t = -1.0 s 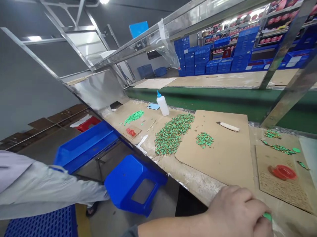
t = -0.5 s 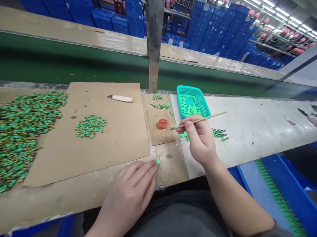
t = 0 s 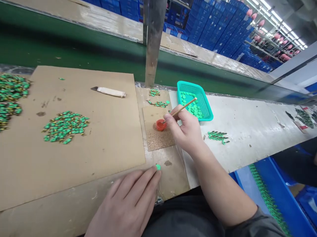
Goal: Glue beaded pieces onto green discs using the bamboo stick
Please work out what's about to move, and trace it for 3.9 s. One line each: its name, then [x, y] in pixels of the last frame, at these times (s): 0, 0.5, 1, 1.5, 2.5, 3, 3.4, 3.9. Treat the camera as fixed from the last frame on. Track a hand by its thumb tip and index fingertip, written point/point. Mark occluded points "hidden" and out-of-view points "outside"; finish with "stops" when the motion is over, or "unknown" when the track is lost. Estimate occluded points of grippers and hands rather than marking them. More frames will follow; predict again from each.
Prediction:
bamboo stick: [181, 109] [177, 110] [179, 109] [177, 110] [191, 115] [202, 168] [200, 169] [200, 164]
left hand: [150, 194]/[160, 178] [150, 194]/[159, 180] [149, 193]/[160, 177] [149, 193]/[160, 180] [152, 190]/[162, 174] [153, 191]/[164, 174] stops
right hand: [165, 115]/[172, 125] [163, 115]/[170, 125] [163, 115]/[170, 125] [163, 115]/[171, 125] [172, 120]/[176, 128] [170, 169]/[172, 175] [168, 169]/[170, 177] [172, 165]/[172, 170]

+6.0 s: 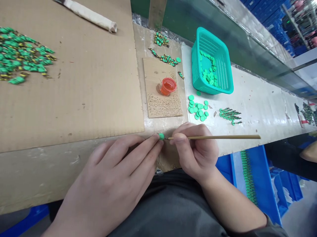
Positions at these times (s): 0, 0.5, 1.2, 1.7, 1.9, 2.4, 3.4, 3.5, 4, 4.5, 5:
bamboo stick: [213, 137] [210, 136] [213, 136] [213, 134] [212, 134] [211, 133] [215, 146] [214, 144] [212, 139] [199, 156] [192, 161]
left hand: [150, 161]/[163, 145] [151, 161]/[170, 143] [151, 161]/[163, 144] [151, 160]/[163, 144] [150, 160]/[166, 145] [150, 160]/[164, 144] [151, 162]/[162, 145] [151, 163]/[163, 146] [151, 161]/[170, 145] [151, 159]/[165, 143] [151, 159]/[162, 147]
right hand: [175, 138]/[177, 145] [174, 137]/[176, 145] [175, 137]/[177, 144] [175, 136]/[178, 144] [176, 135]/[178, 143] [174, 134]/[177, 142] [173, 142]/[176, 151] [172, 141]/[175, 150] [175, 138]/[177, 146] [182, 143]/[174, 146] [176, 150]/[173, 156]

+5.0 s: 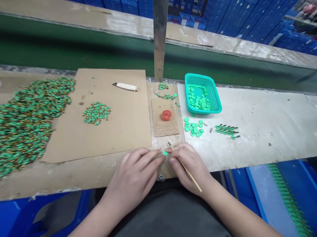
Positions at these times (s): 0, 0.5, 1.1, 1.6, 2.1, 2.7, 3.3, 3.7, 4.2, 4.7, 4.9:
bamboo stick: [185, 168] [186, 170] [191, 170] [195, 175] [198, 179] [200, 179] [207, 147] [195, 144] [199, 149] [192, 150] [191, 149]
green disc: [165, 153] [171, 159] [170, 156] [170, 156] [170, 156] [170, 156] [170, 156] [170, 156] [170, 156] hidden hidden
green and gold beaded piece: hidden hidden hidden hidden [93, 132] [172, 175] [168, 152] [171, 152] [174, 153] [178, 156] [178, 156]
left hand: [157, 166]/[166, 158] [162, 172]/[167, 161] [58, 130]/[49, 125] [59, 130]/[50, 124] [86, 138]/[85, 130] [172, 180]/[167, 178] [166, 151]/[164, 153] [168, 152]/[168, 153] [171, 154]/[172, 155] stops
right hand: [174, 160]/[170, 163] [175, 170]/[173, 168] [179, 170]/[178, 169] [179, 167]/[179, 169] [176, 167]/[173, 170] [171, 175]/[173, 181] [204, 149]/[208, 144] [193, 153]/[192, 153] [195, 155]/[193, 157] [184, 155]/[182, 160] [183, 154]/[180, 158]

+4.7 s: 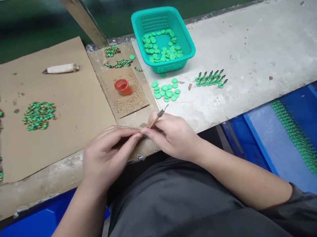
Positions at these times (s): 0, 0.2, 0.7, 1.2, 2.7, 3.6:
bamboo stick: [156, 120] [154, 120] [146, 135] [149, 114] [175, 118] [232, 125]
green disc: hidden hidden hidden [141, 133] [133, 147] [198, 93]
green and gold beaded piece: [142, 133] [142, 134] [140, 133] [139, 133] [120, 141] [201, 86]
left hand: [138, 136]/[141, 135] [139, 135]/[141, 135] [136, 136]/[140, 136] [134, 135]/[138, 133] [117, 134]/[122, 141] [201, 84]/[196, 91]
right hand: [142, 130]/[146, 136] [140, 129]/[143, 135] [138, 135]/[139, 144] [142, 126]/[144, 132] [160, 130]/[160, 137] [206, 129]/[204, 134]

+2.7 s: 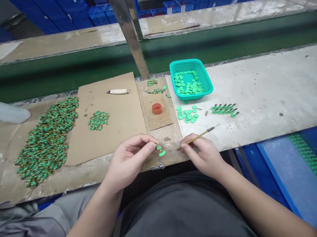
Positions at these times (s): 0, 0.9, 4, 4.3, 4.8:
bamboo stick: [198, 137] [224, 148] hidden [267, 104] [267, 104]
green disc: [162, 153] [218, 118] hidden hidden hidden
green and gold beaded piece: [158, 147] [217, 114] hidden hidden hidden
black smartphone: hidden hidden [162, 139] [143, 132] [149, 132]
left hand: [161, 142]/[156, 147] [218, 114]/[213, 117] [138, 177]/[142, 169] [87, 155]/[111, 143] [119, 124]/[136, 145]
right hand: [182, 144]/[182, 150] [220, 149]/[218, 154] [162, 117]/[137, 154] [151, 103]/[113, 146] [160, 107]/[121, 140]

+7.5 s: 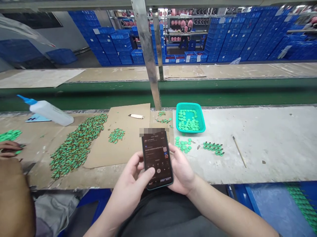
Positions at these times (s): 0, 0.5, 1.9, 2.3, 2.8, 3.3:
black smartphone: [158, 159] [157, 159] [155, 159] [154, 159] [153, 160] [150, 165]
left hand: [157, 165]/[151, 156] [158, 168]/[151, 157] [150, 163]/[149, 154] [152, 165]/[149, 154] [142, 156]/[146, 154] unknown
right hand: [164, 145]/[143, 155] [164, 144]/[142, 158] [163, 148]/[142, 153] [162, 148]/[142, 153] [162, 150]/[139, 154] [157, 155]/[136, 164]

